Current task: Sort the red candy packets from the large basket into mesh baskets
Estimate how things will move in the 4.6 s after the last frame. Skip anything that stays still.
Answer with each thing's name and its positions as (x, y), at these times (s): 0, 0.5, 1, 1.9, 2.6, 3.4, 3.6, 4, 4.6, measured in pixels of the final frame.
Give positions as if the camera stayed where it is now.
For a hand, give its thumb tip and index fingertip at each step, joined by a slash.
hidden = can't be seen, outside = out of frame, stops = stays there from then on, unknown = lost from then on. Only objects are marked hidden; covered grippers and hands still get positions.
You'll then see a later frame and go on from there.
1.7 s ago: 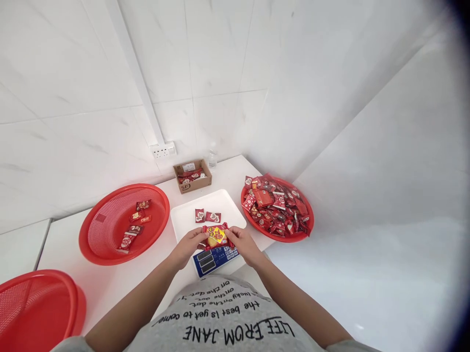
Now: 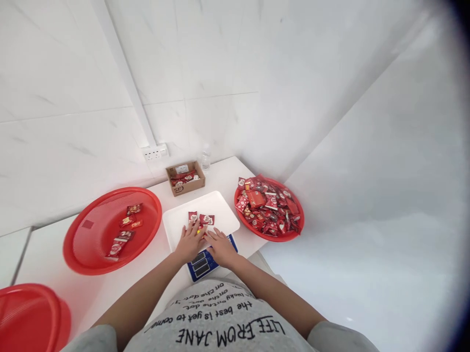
dark red candy packet with white label: hidden hidden hidden (221, 247) (214, 231) (198, 263) (191, 257) (194, 257) (191, 254)
small orange-red candy packet: hidden hidden hidden hidden hidden hidden hidden (261, 216) (219, 226)
left hand: (205, 239)/(207, 226) (208, 234)/(207, 219) (194, 244)/(191, 233) (217, 237)/(218, 242) (197, 240)/(199, 225) (200, 250)/(200, 256) (192, 249)/(191, 251) stops
right hand: (208, 248)/(202, 236) (266, 226)/(266, 217) (267, 217)/(264, 215) (226, 242)/(228, 246) (218, 231)/(218, 233) (207, 253)/(206, 254) (241, 233)/(238, 230) (261, 218)/(261, 213) (223, 226)/(223, 226)

